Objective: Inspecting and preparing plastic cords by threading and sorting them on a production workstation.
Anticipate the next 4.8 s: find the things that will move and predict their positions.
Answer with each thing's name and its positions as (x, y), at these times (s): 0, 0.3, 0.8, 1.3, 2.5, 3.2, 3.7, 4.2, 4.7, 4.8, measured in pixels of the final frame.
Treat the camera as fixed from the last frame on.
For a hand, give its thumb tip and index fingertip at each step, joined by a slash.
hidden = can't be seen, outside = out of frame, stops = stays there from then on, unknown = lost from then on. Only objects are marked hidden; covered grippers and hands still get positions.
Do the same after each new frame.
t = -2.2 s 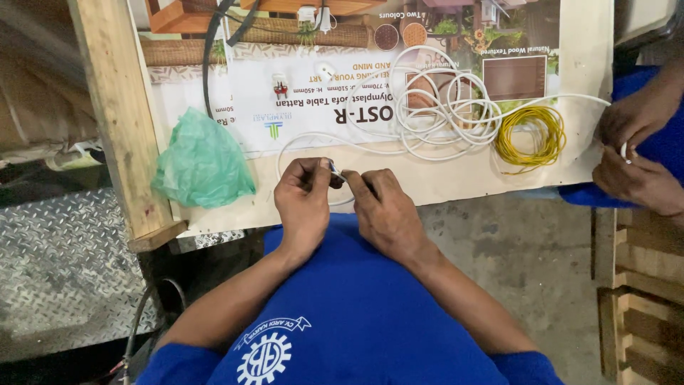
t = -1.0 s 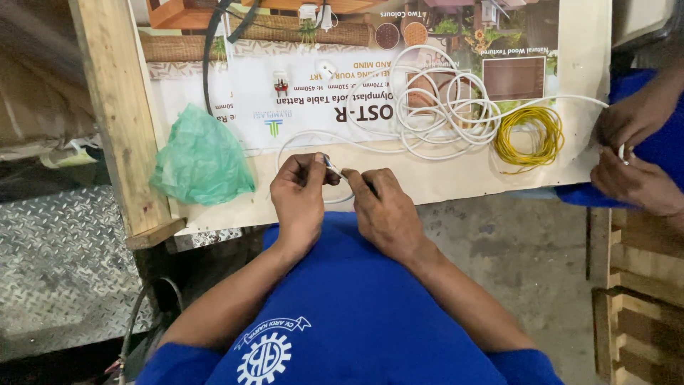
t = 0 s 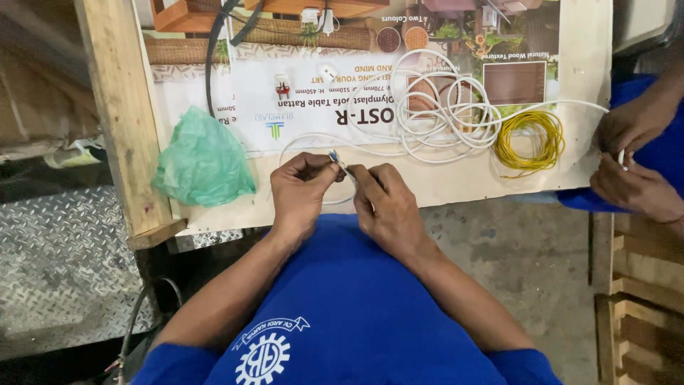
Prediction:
small dark cutter blade: (351, 176) (354, 177) (354, 179) hidden hidden hidden hidden (371, 159) hidden hidden
left hand: (337, 167)/(333, 166) (335, 165)/(336, 154) (333, 159)/(336, 166) (338, 160)/(338, 169) (334, 162)/(336, 171) (340, 169)/(337, 168) (337, 170)/(329, 166) (339, 164)/(330, 150) (350, 177)/(345, 157) (348, 177)/(346, 157)
right hand: (361, 184)/(349, 166) (369, 182)/(354, 166) (362, 178)/(352, 170) (362, 180)/(346, 166) (361, 190)/(345, 173) (364, 189)/(350, 171) (358, 186)/(346, 170) (372, 162)/(375, 148) (358, 174)/(362, 167) (361, 171)/(360, 165)

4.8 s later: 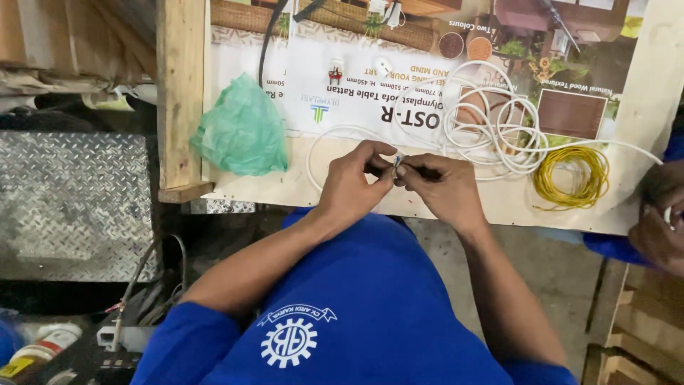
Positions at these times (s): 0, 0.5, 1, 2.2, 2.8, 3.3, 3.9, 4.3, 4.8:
white electrical cable: (395, 171) (397, 162) (394, 169) (391, 183) (388, 187) (377, 174) (378, 164) (371, 161) (376, 164)
small dark cutter blade: hidden hidden hidden hidden hidden hidden (409, 157) (411, 163) (414, 179)
left hand: (389, 174)/(391, 153) (393, 167)/(399, 150) (389, 165)/(384, 150) (389, 173)/(386, 175) (383, 172)/(386, 173) (378, 157)/(372, 159) (367, 142)/(363, 145) (359, 141)/(354, 142) (365, 144)/(361, 145)
right hand: (403, 171)/(403, 164) (404, 166)/(403, 161) (406, 162)/(402, 161) (400, 176)/(400, 177) (399, 181)/(395, 179) (401, 162)/(400, 157) (417, 165)/(416, 156) (413, 176)/(417, 162) (416, 188)/(419, 181)

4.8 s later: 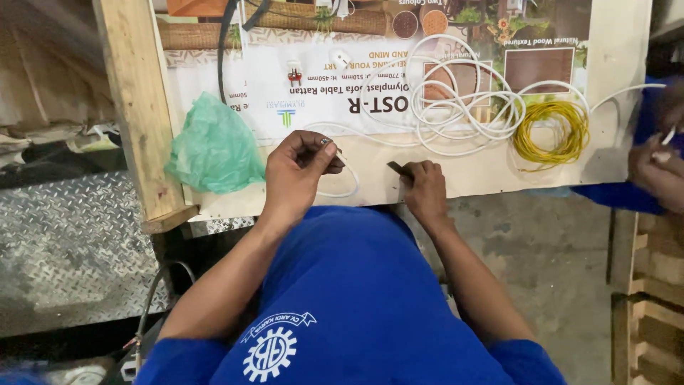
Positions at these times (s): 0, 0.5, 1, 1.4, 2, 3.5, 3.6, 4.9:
white electrical cable: (346, 163) (352, 164) (356, 170) (358, 174) (357, 163) (351, 164) stops
small dark cutter blade: (399, 169) (397, 172) (420, 180) (440, 182) (419, 166) (360, 173) (359, 173) hidden
left hand: (331, 145)/(328, 146) (340, 147)/(336, 148) (341, 145)/(338, 147) (345, 149)/(341, 151) (343, 150)/(340, 151) (343, 150)/(336, 154) (343, 149)/(337, 153) (337, 146)/(334, 150)
right hand: (402, 178)/(404, 170) (400, 179)/(399, 166) (420, 186)/(422, 179) (438, 187)/(458, 194) (417, 177)/(415, 166) (363, 172)/(354, 159) (364, 171)/(355, 160) (362, 177)/(352, 155)

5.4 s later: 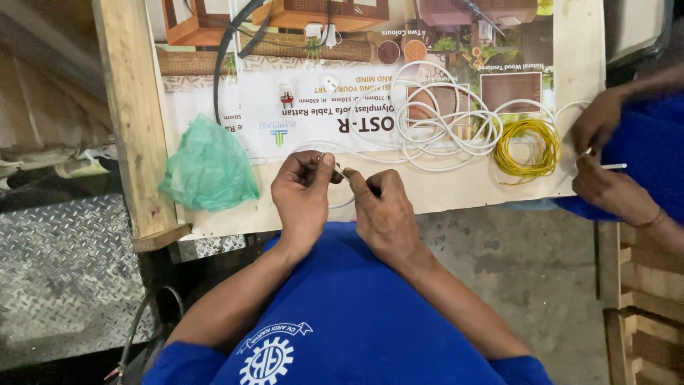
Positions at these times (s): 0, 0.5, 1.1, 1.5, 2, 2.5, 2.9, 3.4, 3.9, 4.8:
left hand: (329, 156)/(326, 161) (331, 155)/(328, 161) (333, 161)/(333, 163) (334, 161)/(334, 162) (337, 165)/(335, 163) (333, 163)/(334, 160) (333, 160)/(333, 160) (333, 162)/(333, 162) (330, 163)/(330, 166) (335, 169)/(332, 156)
right hand: (360, 189)/(345, 167) (359, 188)/(346, 169) (363, 184)/(351, 170) (361, 183)/(352, 171) (357, 180)/(351, 170) (362, 186)/(348, 168) (365, 195)/(354, 167) (370, 199)/(361, 175) (367, 201)/(358, 177) (364, 193)/(359, 162)

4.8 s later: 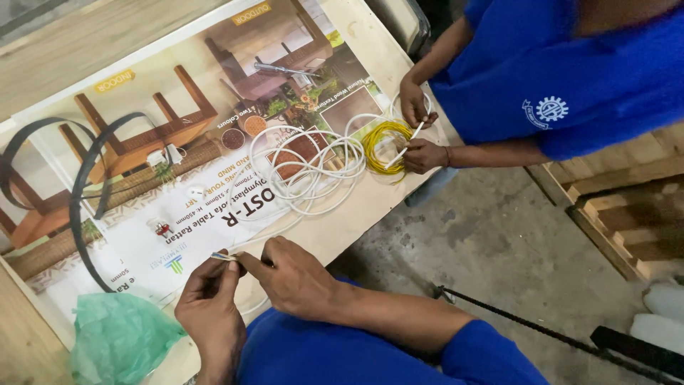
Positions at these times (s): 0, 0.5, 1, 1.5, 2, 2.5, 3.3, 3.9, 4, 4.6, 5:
white electrical cable: (231, 259) (235, 261) (233, 261) (234, 262) (232, 259) (246, 256) (260, 258) (255, 263) (253, 262) (271, 270) (279, 269)
left hand: (231, 269)/(224, 259) (234, 267)/(227, 257) (232, 271)/(227, 265) (231, 269)/(228, 265) (233, 265)/(231, 261) (240, 254)/(232, 246) (258, 255)/(249, 252) (252, 264)/(248, 260) (247, 261)/(246, 257) (263, 268)/(266, 264) (270, 266)/(271, 264)
right hand: (260, 276)/(235, 256) (259, 277)/(239, 255) (256, 275)/(236, 256) (256, 274)/(237, 259) (259, 272)/(236, 253) (260, 264)/(245, 255) (258, 250)/(256, 242) (254, 256)/(250, 252) (254, 254)/(247, 252) (279, 257)/(276, 255) (281, 265)/(283, 259)

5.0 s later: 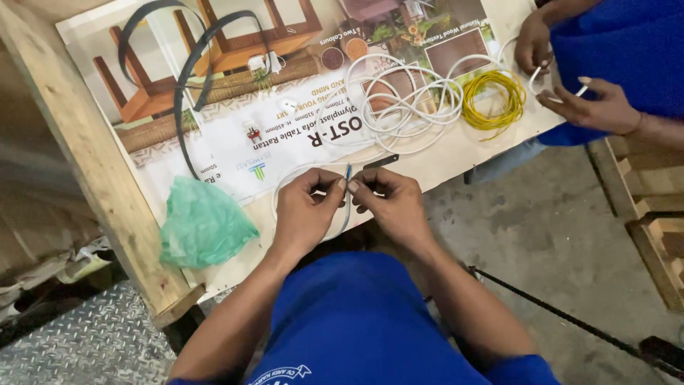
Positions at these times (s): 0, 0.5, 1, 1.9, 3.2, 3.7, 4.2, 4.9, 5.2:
white electrical cable: (348, 190) (338, 156) (332, 145) (355, 163) (334, 155) (327, 153) (321, 153) (328, 148) (325, 154)
left hand: (341, 185)/(341, 184) (335, 158)/(331, 161) (326, 148)/(325, 145) (331, 178)/(334, 173) (320, 142)/(318, 139) (315, 146)/(313, 140) (302, 143)/(304, 138) (306, 153)/(309, 149) (306, 151)/(305, 149)
right hand: (352, 187)/(354, 182) (343, 159)/(346, 150) (339, 143)/(336, 141) (367, 145)/(364, 142) (340, 143)/(333, 142) (332, 143)/(328, 143) (326, 156)/(324, 151) (334, 145)/(330, 138) (331, 153)/(327, 146)

